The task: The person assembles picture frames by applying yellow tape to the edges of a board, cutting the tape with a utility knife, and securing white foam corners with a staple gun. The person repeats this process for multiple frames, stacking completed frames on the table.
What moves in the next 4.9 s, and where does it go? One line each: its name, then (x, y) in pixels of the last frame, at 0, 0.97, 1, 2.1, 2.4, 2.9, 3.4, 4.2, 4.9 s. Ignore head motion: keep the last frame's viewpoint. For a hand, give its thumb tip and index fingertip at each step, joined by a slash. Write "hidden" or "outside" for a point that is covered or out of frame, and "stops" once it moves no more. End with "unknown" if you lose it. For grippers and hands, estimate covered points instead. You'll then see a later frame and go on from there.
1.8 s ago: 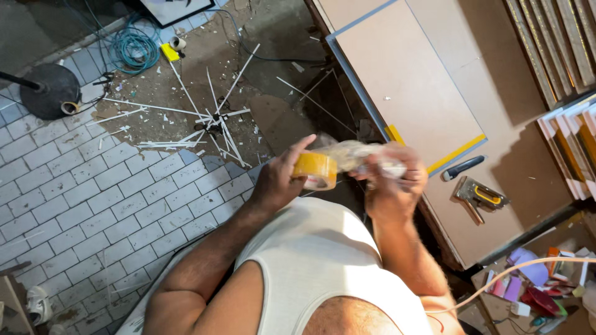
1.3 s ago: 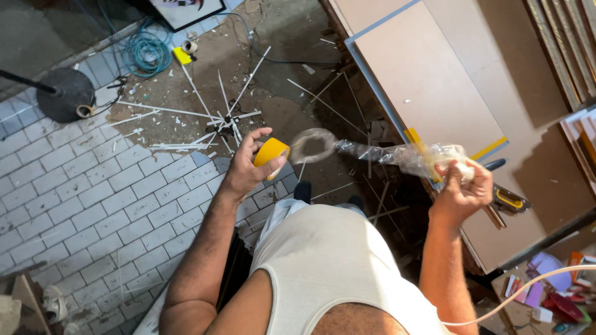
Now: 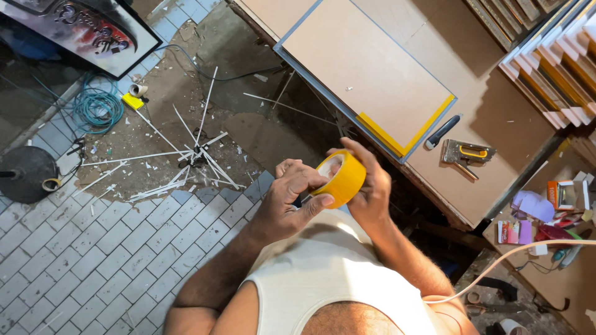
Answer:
yellow tape roll: (339, 178) (368, 120) (371, 114) (262, 43) (256, 35) (252, 40) (241, 40) (277, 49) (277, 57)
left hand: (331, 202)/(327, 185) (364, 139)/(355, 132) (368, 133)/(358, 127) (307, 23)/(286, 71) (303, 19)/(273, 64) (298, 24)/(274, 76) (296, 33)/(261, 77) (275, 47)/(295, 48) (294, 50)/(290, 63)
right hand: (339, 171)/(347, 143) (382, 119)/(389, 85) (385, 114)/(393, 79) (268, 39)/(283, 18) (258, 33)/(277, 21) (252, 39)/(274, 25) (248, 46)/(256, 19) (291, 60)/(290, 66) (292, 58)/(293, 62)

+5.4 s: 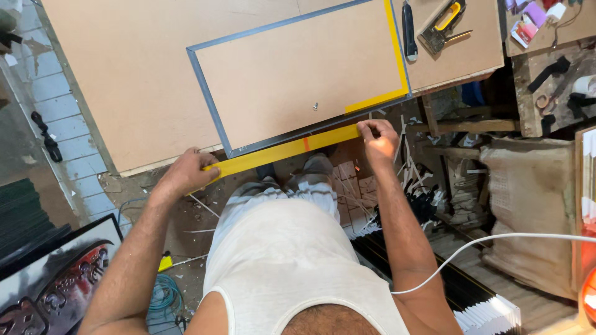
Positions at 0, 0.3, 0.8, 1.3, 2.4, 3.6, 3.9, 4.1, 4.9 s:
yellow tape roll: (197, 179) (207, 173) (210, 169) (208, 168) (212, 164) (218, 156) (219, 156) (219, 156) (211, 121)
black utility knife: (409, 32) (409, 32) (409, 32) (409, 32) (409, 32) (252, 152) (251, 155) (262, 165) (265, 77)
left hand: (218, 170)/(216, 166) (230, 159)/(229, 161) (232, 151)/(229, 153) (233, 148)/(231, 148) (233, 147)/(225, 156) (229, 142)/(232, 145) (229, 141)/(232, 143) (227, 141)/(230, 143) (252, 140)/(230, 121)
right hand: (362, 124)/(364, 123) (359, 110)/(363, 107) (355, 106)/(362, 104) (355, 104)/(366, 103) (415, 58)/(432, 40) (244, 163)/(237, 139) (242, 170)/(236, 148) (249, 176)/(244, 156) (260, 140)/(243, 129)

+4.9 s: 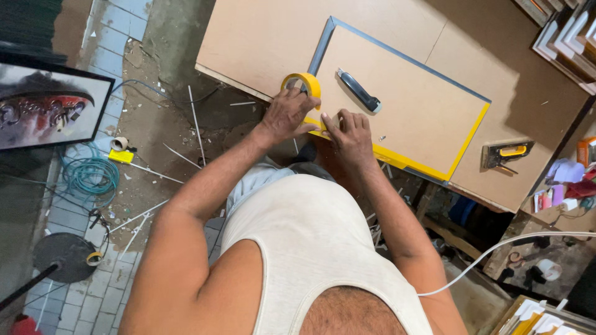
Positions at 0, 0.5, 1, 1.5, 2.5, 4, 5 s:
yellow tape roll: (301, 90) (305, 100) (306, 103) (311, 110) (291, 151) (294, 133) (295, 138)
black utility knife: (359, 91) (359, 91) (359, 91) (359, 91) (359, 91) hidden (321, 125)
left hand: (316, 129)/(315, 103) (309, 126)/(317, 115) (313, 126)/(321, 115) (328, 130)/(328, 110) (306, 141)/(297, 137) (304, 112)/(303, 119) (303, 115)/(303, 118)
right hand: (324, 135)/(322, 117) (408, 163)/(400, 149) (348, 145)/(343, 123) (426, 172)/(434, 159) (364, 38)/(368, 33) (325, 61)/(352, 9) (325, 129)/(321, 114)

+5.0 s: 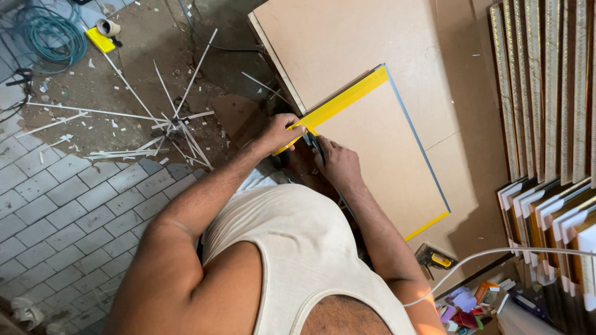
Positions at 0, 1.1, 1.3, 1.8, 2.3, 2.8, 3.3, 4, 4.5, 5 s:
yellow tape roll: (285, 141) (291, 117) (295, 116) (289, 117) (291, 113) (375, 128) (397, 138) hidden hidden hidden
black utility knife: (315, 146) (383, 155) stops
left hand: (305, 127)/(303, 129) (310, 131)/(301, 114) (315, 131)/(306, 113) (309, 130)/(299, 112) (306, 125)/(300, 105) (385, 143)/(392, 131) (402, 157)/(407, 144) (394, 116)/(394, 115) (392, 114)/(390, 111) (398, 119)/(394, 114)
right hand: (316, 152)/(320, 137) (324, 135)/(319, 119) (341, 119)/(334, 103) (372, 75)/(370, 70) (312, 133)/(320, 114) (388, 139)/(391, 139) (438, 220)/(436, 222) (444, 220)/(441, 224) (425, 194)/(451, 201) (410, 199)/(446, 216)

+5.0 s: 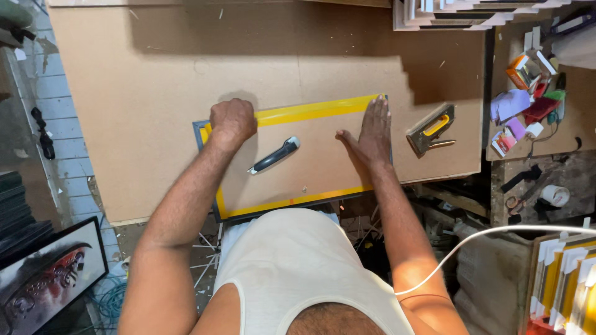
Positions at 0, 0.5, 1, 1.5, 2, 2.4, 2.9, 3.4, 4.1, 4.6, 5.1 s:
yellow tape roll: hidden (181, 130) (191, 127) hidden hidden hidden hidden (144, 109) (152, 117) stops
black utility knife: (274, 155) (274, 155) (274, 155) (274, 155) (274, 155) (226, 151) (193, 154) (233, 161) (548, 110) stops
left hand: (247, 118)/(244, 116) (190, 135)/(187, 131) (196, 132)/(196, 127) (196, 132)/(197, 128) (199, 131)/(195, 125) (189, 132)/(193, 127) (193, 131)/(197, 125) (164, 113)/(161, 113) (225, 134)/(222, 126) (224, 128)/(220, 124) (221, 127)/(218, 121)
right hand: (338, 133)/(378, 99) (332, 134)/(374, 97) (330, 134)/(372, 98) (250, 142)/(291, 114) (228, 177)/(236, 129) (229, 160)/(236, 151) (200, 162)/(211, 157) (234, 174)/(244, 160) (284, 140)/(287, 116) (370, 107)/(374, 100) (254, 139)/(249, 118)

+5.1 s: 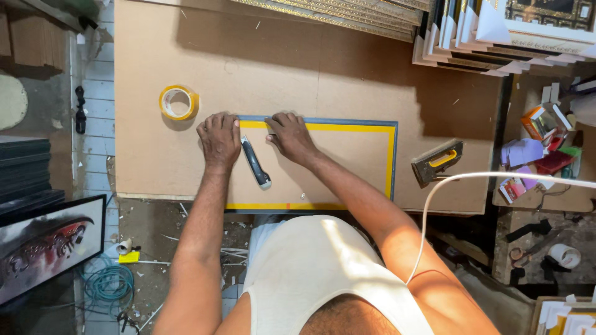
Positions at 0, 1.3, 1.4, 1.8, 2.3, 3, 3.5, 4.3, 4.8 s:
grey-edged picture frame with brown backing board: (304, 166) (304, 166) (304, 166) (309, 167) (344, 171) (351, 154) (340, 151) (319, 179) (309, 177)
white corner protector: hidden hidden hidden (549, 155) (503, 154) (450, 143) (455, 149) (411, 187) (398, 176)
left hand: (237, 123)/(236, 117) (382, 224)/(381, 181) (345, 222)/(354, 186) (337, 215)/(354, 190) (449, 181)/(455, 170) (467, 151)/(474, 133) (447, 154)/(460, 140) (333, 212)/(346, 190) (393, 198)/(399, 169)
right hand: (265, 139)/(264, 119) (523, 167)/(545, 162) (516, 162)/(536, 158) (544, 155)/(542, 153) (526, 166)/(520, 161) (441, 148)/(447, 143) (450, 153)/(462, 142) (421, 193)/(420, 190) (408, 185)/(403, 179)

